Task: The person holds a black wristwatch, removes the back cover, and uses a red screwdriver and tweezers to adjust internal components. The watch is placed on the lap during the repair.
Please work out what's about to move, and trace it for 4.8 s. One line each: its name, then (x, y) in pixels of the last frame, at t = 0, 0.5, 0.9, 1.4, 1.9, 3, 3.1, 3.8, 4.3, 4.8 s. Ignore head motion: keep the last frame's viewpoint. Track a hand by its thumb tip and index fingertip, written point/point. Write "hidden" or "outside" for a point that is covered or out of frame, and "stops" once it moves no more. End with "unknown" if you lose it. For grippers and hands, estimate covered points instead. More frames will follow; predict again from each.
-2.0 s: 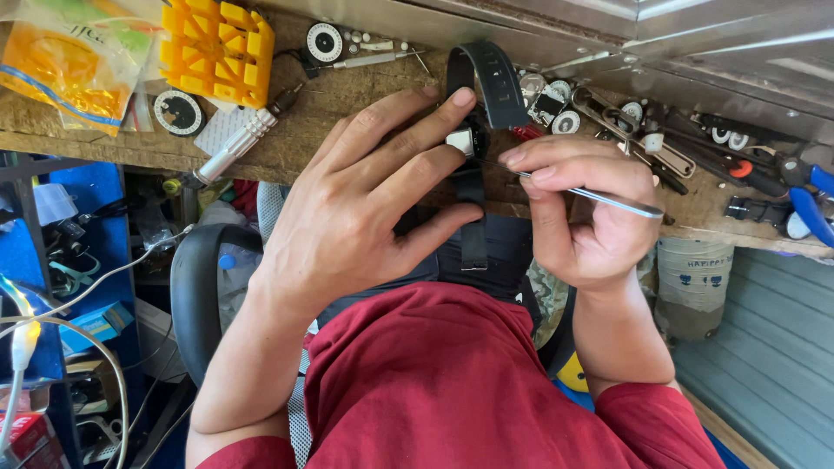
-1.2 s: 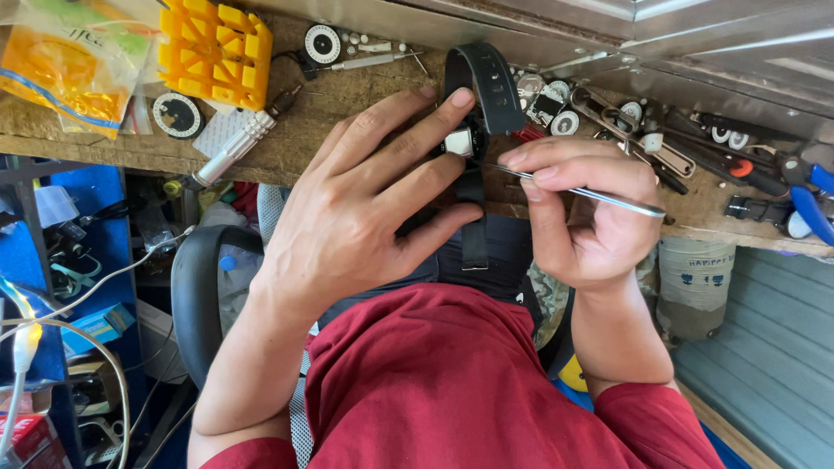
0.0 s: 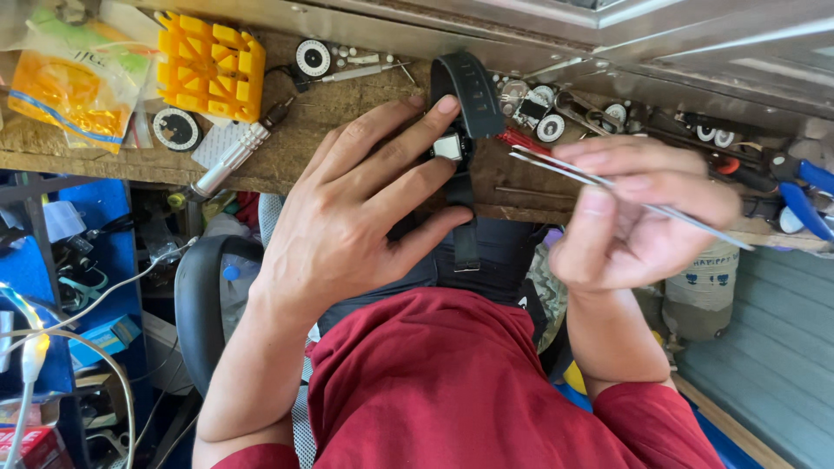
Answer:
metal tweezers: (625, 195) (735, 209) (692, 201) outside (668, 203) (572, 156) (569, 155) (583, 181) (564, 162) (549, 154)
small watch movement: (530, 111) (530, 111) (530, 111) (530, 111) (530, 111) (531, 109) (527, 110) (503, 144) hidden hidden
left hand: (473, 208)/(448, 168) (474, 207)/(448, 168) (473, 207)/(453, 159) (476, 205)/(459, 154) (476, 202)/(454, 142) (470, 211)/(438, 109) (470, 210)/(435, 108) (467, 219)/(431, 106) (467, 211)/(436, 116) (452, 170)/(449, 164)
right hand: (586, 176)/(622, 181) (707, 193)/(737, 201) (663, 181)/(696, 190) (803, 210)/(822, 210) (651, 181)/(643, 169) (540, 121)/(550, 102) (539, 118)/(549, 101) (524, 142)/(532, 136) (513, 139)/(513, 132) (505, 136)/(507, 130)

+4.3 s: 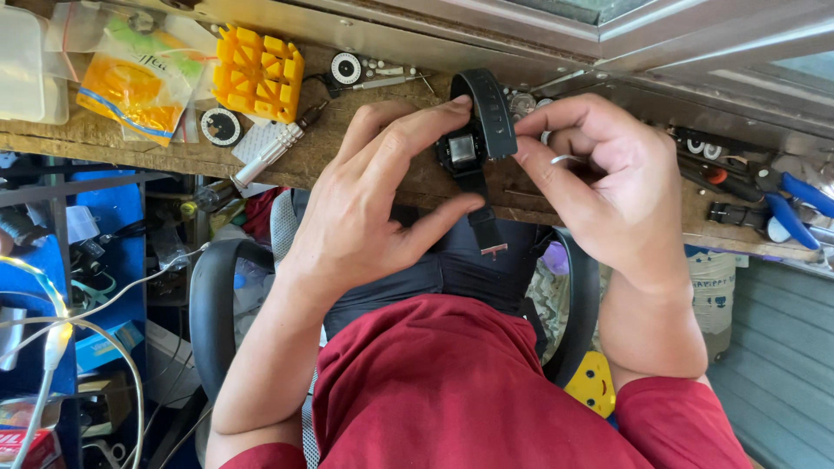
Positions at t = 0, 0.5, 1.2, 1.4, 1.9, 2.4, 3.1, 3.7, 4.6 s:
black wristwatch: (461, 150) (470, 149) (477, 149) (475, 150) (476, 154) (487, 153) (480, 154) (483, 152) (486, 148)
metal tweezers: (569, 160) (556, 152) (544, 159) (542, 161) (498, 178) (472, 181) (489, 165) (487, 178) (486, 174)
small watch movement: hidden hidden (479, 141) (478, 141) (450, 132) (437, 130) (447, 121) (438, 135) (437, 131)
left hand: (484, 199)/(460, 112) (474, 159)/(471, 154) (483, 155)/(476, 153) (485, 155)/(473, 156) (452, 154)/(442, 157) (429, 152)/(425, 170) (402, 159)/(415, 130) (407, 133)/(420, 122) (427, 139)/(442, 130)
right hand: (524, 140)/(524, 133) (517, 136)/(519, 130) (508, 143)/(514, 131) (507, 149)/(511, 133) (461, 142)/(489, 153) (445, 140)/(456, 133) (463, 125)/(472, 126) (455, 139)/(463, 136) (450, 134)/(456, 124)

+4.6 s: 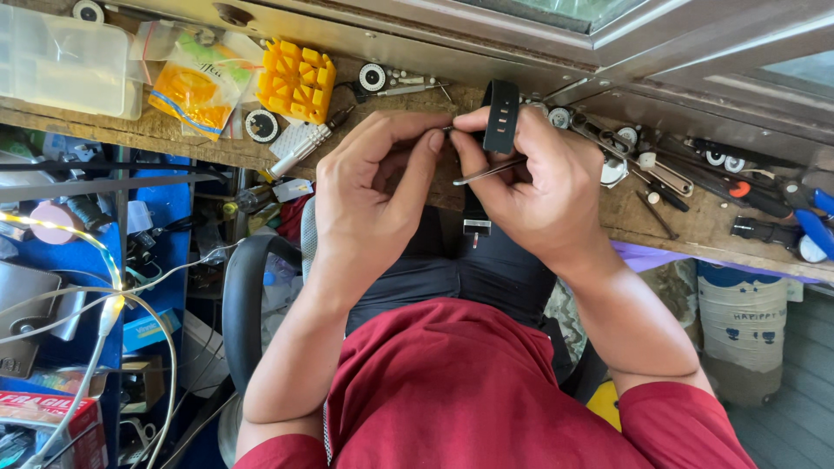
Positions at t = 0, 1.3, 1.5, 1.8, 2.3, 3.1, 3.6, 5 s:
metal tweezers: (491, 171) (461, 172) (463, 170) (494, 175) (513, 189) (590, 180) (595, 161) (530, 161)
small watch movement: (446, 129) (377, 113) (379, 113) (388, 119) (457, 146) (527, 144) (541, 141) (481, 167)
left hand: (434, 134)/(449, 127) (358, 120)/(371, 103) (361, 120)/(374, 102) (370, 124)/(381, 104) (441, 147)/(452, 128) (473, 149)/(484, 136) (524, 200)/(503, 128) (527, 191)/(476, 104)
right hand: (459, 133)/(464, 123) (446, 140)/(440, 134) (449, 140)/(439, 130) (466, 147)/(455, 138) (469, 155)/(472, 136) (532, 152)/(543, 151) (547, 149)/(554, 154) (491, 157)/(502, 166)

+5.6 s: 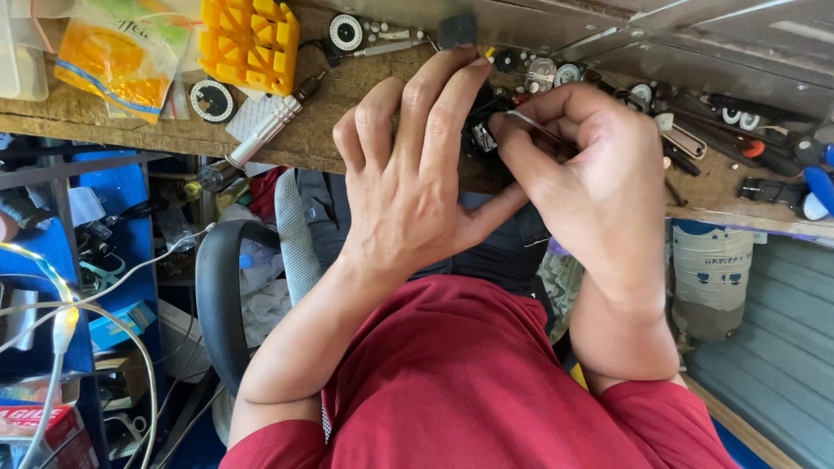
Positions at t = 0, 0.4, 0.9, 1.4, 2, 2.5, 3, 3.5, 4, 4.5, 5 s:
black wristwatch: (486, 134) (483, 135) (483, 133) (495, 131) (506, 134) (507, 127) (501, 127) (498, 123) (506, 126) (495, 128) (495, 128)
metal tweezers: (541, 129) (535, 128) (534, 119) (601, 106) (587, 142) (566, 136) (560, 132) (642, 114) (716, 147) hidden hidden
small watch movement: (482, 137) (478, 137) (482, 141) (501, 135) (508, 136) (507, 127) (505, 125) (503, 122) (509, 124) (496, 128) (496, 128)
left hand: (539, 171)/(478, 66) (536, 168)/(478, 65) (533, 166)/(484, 90) (562, 179)/(496, 116) (554, 164)/(508, 117) (538, 153)/(503, 116) (541, 157)/(506, 116) (557, 168)/(502, 129) (544, 169)/(497, 126) (408, 123)/(405, 110) (413, 117)/(428, 105)
right hand: (496, 123)/(515, 138) (494, 123)/(511, 137) (495, 124)/(520, 138) (548, 98)/(555, 112) (543, 130)/(556, 125) (514, 143)/(531, 124) (511, 139)/(527, 123) (590, 104)/(589, 100) (720, 153)/(705, 109) (723, 138)/(714, 95) (635, 138)/(639, 128)

